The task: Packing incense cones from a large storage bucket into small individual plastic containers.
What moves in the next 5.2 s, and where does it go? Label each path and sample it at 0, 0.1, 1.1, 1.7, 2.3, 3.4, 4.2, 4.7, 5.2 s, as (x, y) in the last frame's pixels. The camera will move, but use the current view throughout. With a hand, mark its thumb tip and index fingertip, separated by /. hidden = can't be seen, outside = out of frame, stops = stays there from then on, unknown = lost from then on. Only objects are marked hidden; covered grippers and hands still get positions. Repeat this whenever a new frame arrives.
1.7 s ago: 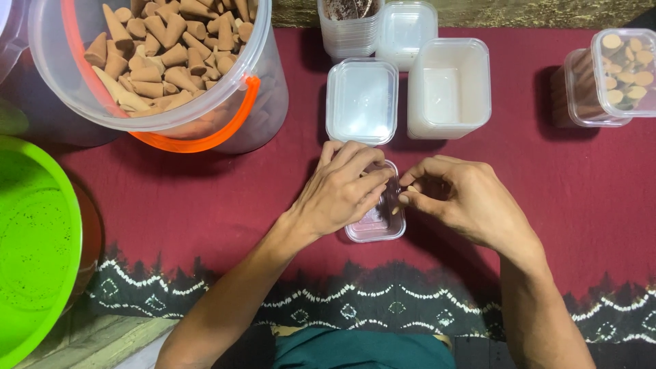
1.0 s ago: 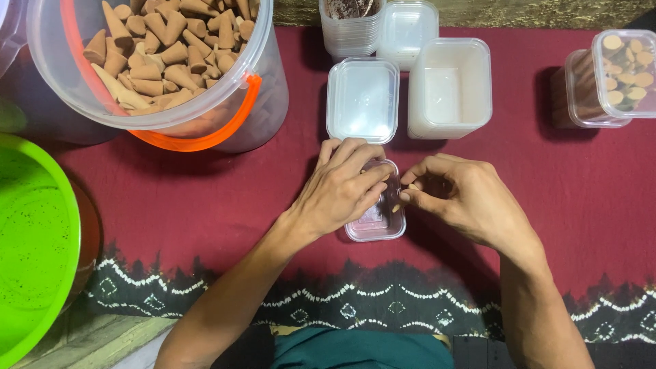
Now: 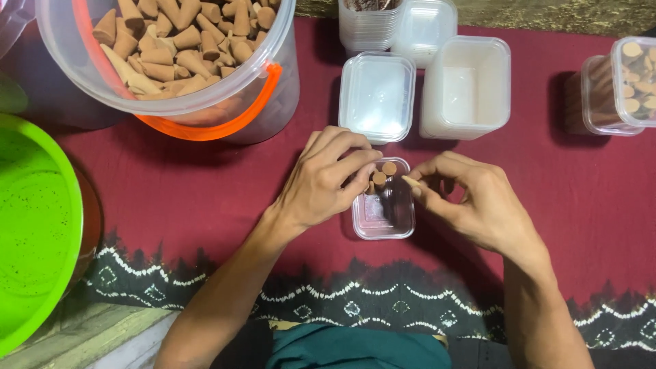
brown incense cone: (412, 182) (410, 185) (396, 184) (394, 182) (393, 180) (395, 179) hidden hidden hidden
left hand: (372, 162)/(377, 157) (370, 164)/(377, 159) (375, 177)/(377, 177) (374, 178)/(378, 177) (375, 177)/(377, 177) (363, 167)/(371, 159) (307, 150)/(316, 150) (176, 4)/outside (186, 28)/outside
right hand: (413, 189)/(410, 184) (411, 193)/(412, 185) (404, 191)/(415, 181) (405, 191)/(411, 180) (407, 187)/(410, 177) (412, 186)/(410, 173) (382, 173)/(381, 164) outside outside

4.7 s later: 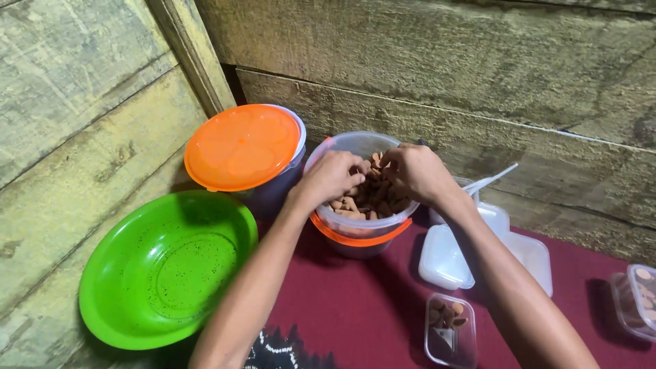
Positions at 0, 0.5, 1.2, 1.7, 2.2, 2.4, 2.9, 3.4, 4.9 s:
brown incense cone: hidden hidden hidden (398, 157) (480, 284) (494, 309) (476, 326) (462, 321) (462, 315)
brown incense cone: hidden hidden hidden hidden (442, 293) (453, 304) (452, 313) (451, 314) (459, 318)
left hand: (362, 181)/(365, 179) (354, 189)/(360, 173) (359, 179)/(367, 170) (359, 170)/(358, 164) (438, 303)/(442, 295) (448, 308)/(453, 295) (453, 316)/(459, 305) (455, 315)/(460, 307) (452, 316)/(452, 309)
right hand: (387, 173)/(386, 166) (393, 175)/(394, 170) (387, 173)/(386, 163) (400, 154)/(394, 144) (496, 288)/(499, 286) (500, 319)/(488, 301) (480, 334)/(477, 319) (471, 338)/(471, 330) (462, 338)/(465, 324)

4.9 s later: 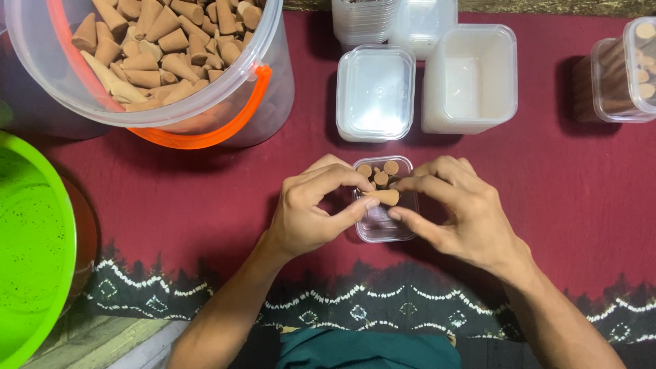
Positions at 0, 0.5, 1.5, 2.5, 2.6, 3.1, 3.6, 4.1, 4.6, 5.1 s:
left hand: (374, 197)/(371, 189) (374, 187)/(366, 185) (366, 193)/(382, 191) (367, 195)/(388, 189) (367, 196)/(388, 188) (371, 193)/(385, 187) (346, 177)/(362, 174) (248, 170)/(272, 158) (299, 172)/(312, 167) (364, 195)/(372, 176)
right hand: (394, 212)/(397, 192) (403, 203)/(406, 181) (387, 198)/(420, 196) (404, 200)/(413, 180) (404, 200)/(415, 182) (403, 200)/(414, 185) (418, 185)/(422, 175) (401, 149)/(410, 143) (417, 172)/(417, 165) (407, 199)/(408, 177)

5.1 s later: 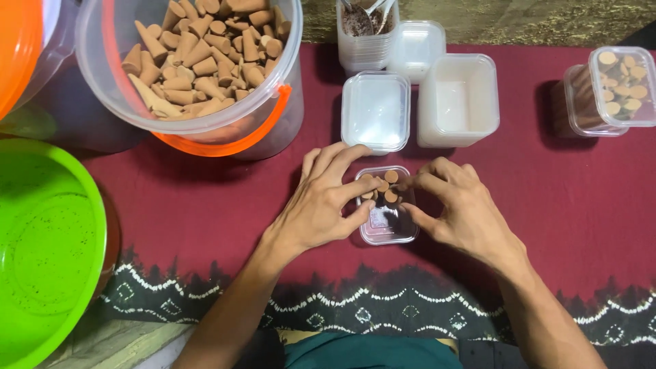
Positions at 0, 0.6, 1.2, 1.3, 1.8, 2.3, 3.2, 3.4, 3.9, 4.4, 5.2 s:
brown incense cone: (391, 196) (391, 194) (391, 193) (391, 194) (388, 196) (387, 195) (386, 195) (387, 195) (387, 195) (385, 201) (383, 206)
brown incense cone: hidden hidden hidden hidden (406, 205) (424, 196) (406, 203) (402, 201) (398, 198) (397, 195) (398, 192)
left hand: (370, 201)/(377, 184) (377, 216)/(386, 193) (380, 222)/(387, 200) (380, 224)/(387, 200) (377, 223)/(390, 201) (376, 224)/(387, 202) (376, 223)/(387, 200) (375, 223)/(388, 200) (377, 225)/(388, 199) (376, 220)/(386, 206) (376, 215)/(381, 209)
right hand: (409, 206)/(409, 185) (409, 209)/(409, 193) (409, 208)/(411, 194) (410, 208)/(412, 193) (418, 210)/(421, 204) (442, 182)/(445, 187) (408, 216)/(413, 198) (402, 214)/(405, 191) (400, 209)/(403, 185) (402, 209)/(405, 187) (392, 225)/(397, 199)

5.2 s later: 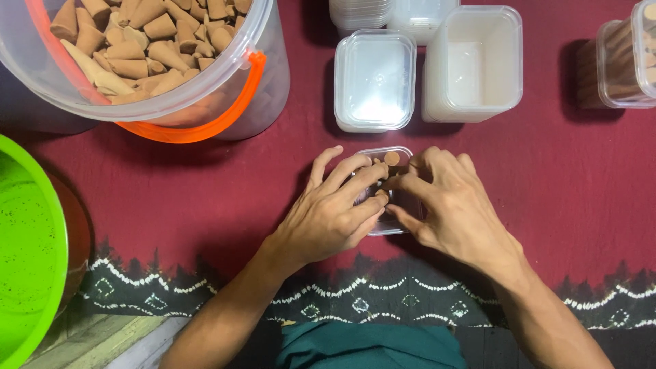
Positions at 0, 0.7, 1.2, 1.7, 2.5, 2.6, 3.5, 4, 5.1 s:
brown incense cone: (381, 196) (399, 190) (384, 189) (382, 188) (382, 188) (382, 187) hidden hidden hidden
left hand: (373, 204)/(379, 198) (357, 178)/(367, 175) (360, 180)/(367, 175) (361, 179)/(368, 174) (361, 178)/(366, 175) (361, 178)/(366, 175) (362, 180)/(365, 177) (363, 179)/(366, 177) (363, 181)/(368, 172)
right hand: (391, 212)/(397, 184) (403, 208)/(402, 181) (396, 207)/(393, 190) (394, 199)/(395, 182) (393, 197)/(394, 176) (394, 198)/(393, 180) (387, 192)/(393, 174) stops

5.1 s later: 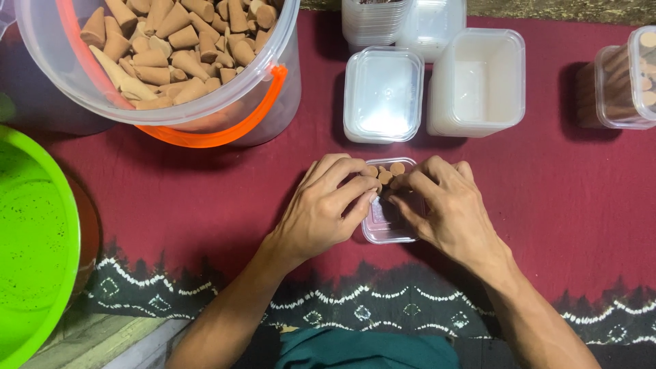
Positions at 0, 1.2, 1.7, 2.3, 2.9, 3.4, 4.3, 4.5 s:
left hand: (372, 190)/(376, 182) (364, 186)/(365, 178) outside (189, 51)/(184, 7) outside (152, 25)/(148, 12) outside outside
right hand: (394, 199)/(402, 187) (398, 205)/(405, 181) (311, 139)/(316, 99) (238, 19)/(243, 4) (225, 50)/(198, 44) (216, 9)/outside outside outside

